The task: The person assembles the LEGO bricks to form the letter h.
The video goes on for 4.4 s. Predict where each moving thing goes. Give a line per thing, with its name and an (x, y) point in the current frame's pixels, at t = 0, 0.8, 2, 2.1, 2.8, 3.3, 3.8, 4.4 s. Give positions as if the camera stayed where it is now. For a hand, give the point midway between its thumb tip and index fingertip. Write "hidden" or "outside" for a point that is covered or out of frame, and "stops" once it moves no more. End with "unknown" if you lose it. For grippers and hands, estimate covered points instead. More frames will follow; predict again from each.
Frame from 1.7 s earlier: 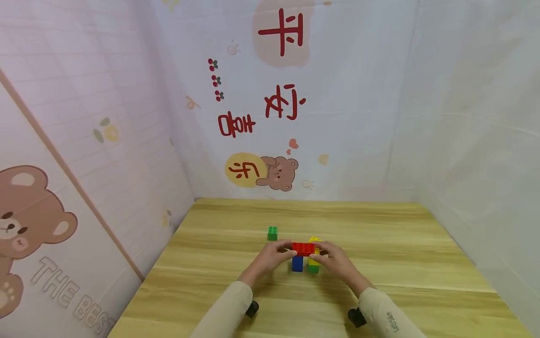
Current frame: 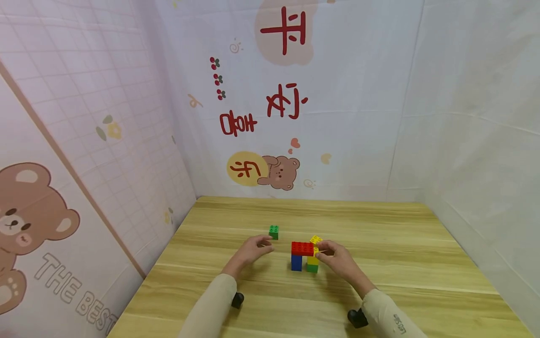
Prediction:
green square LEGO brick: (273, 232) (273, 232) (275, 233) (275, 234) (274, 226) (269, 226) (280, 227) (294, 234)
left hand: (273, 245) (266, 233) (274, 234) (274, 235) (272, 228) (267, 225) (280, 227) (293, 234)

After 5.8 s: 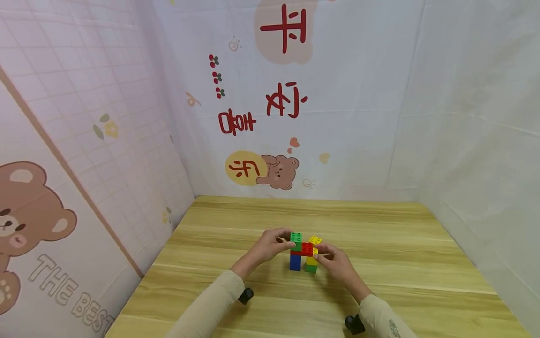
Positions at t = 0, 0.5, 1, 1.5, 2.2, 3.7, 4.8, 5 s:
yellow square LEGO brick: (316, 241) (316, 241) (316, 241) (316, 241) (316, 241) (328, 232) (303, 225) (301, 225)
right hand: (314, 254) (316, 253) (316, 253) (315, 254) (330, 242) (332, 233) (306, 225) (303, 226)

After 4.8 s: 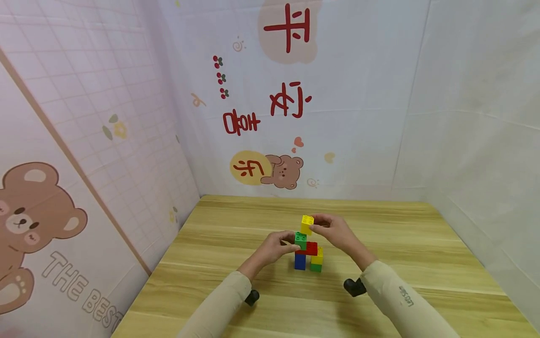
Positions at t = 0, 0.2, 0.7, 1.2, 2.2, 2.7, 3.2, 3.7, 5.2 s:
right hand: (310, 225) (307, 226) (302, 230) (302, 231) (303, 232) (306, 233) (321, 246) (320, 254) (319, 257)

